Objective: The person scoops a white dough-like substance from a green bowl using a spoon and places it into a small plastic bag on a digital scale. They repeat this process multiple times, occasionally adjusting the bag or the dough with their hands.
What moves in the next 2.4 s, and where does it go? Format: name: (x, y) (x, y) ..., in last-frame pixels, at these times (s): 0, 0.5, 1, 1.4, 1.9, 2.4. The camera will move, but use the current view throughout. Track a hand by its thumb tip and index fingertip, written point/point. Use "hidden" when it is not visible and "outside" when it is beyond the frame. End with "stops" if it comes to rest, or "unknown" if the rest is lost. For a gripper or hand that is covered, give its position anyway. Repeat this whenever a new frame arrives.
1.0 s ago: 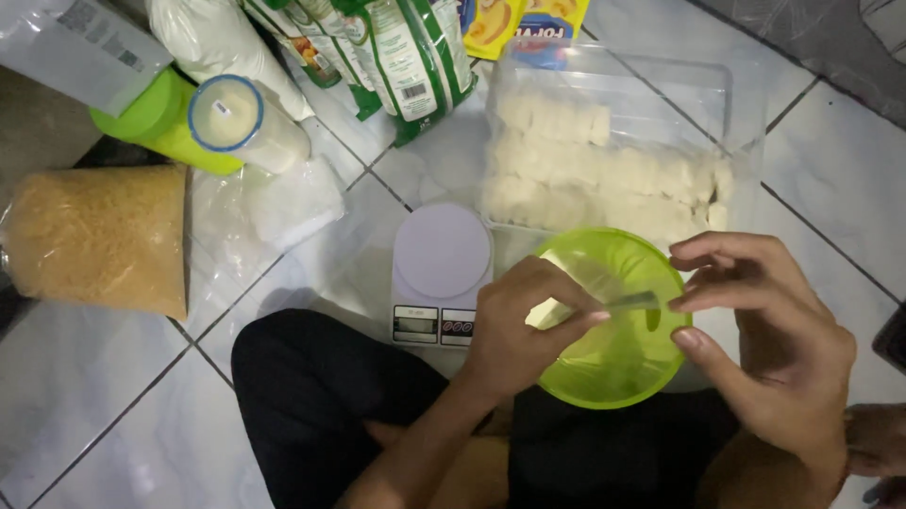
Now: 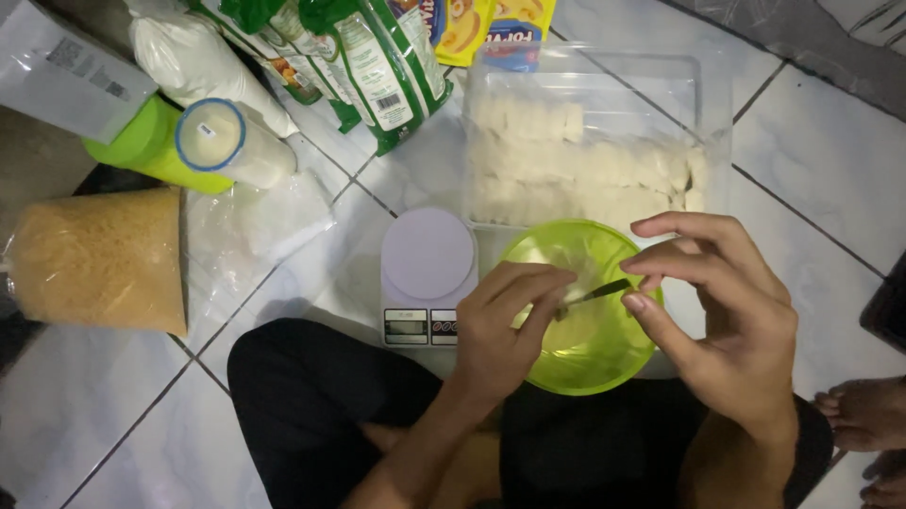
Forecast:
small clear plastic bag: (583, 280) (588, 277) (588, 276) (562, 276) (564, 296) (562, 294)
left hand: (556, 284)/(570, 274) (568, 290)/(578, 282) (560, 284)/(561, 300) (550, 288)/(538, 306) (589, 306)/(563, 260) (585, 310)/(556, 277)
right hand: (626, 289)/(627, 265) (638, 274)/(622, 248) (626, 268)/(613, 279) (592, 280)/(580, 288) (581, 309)/(578, 288) (579, 323)/(576, 309)

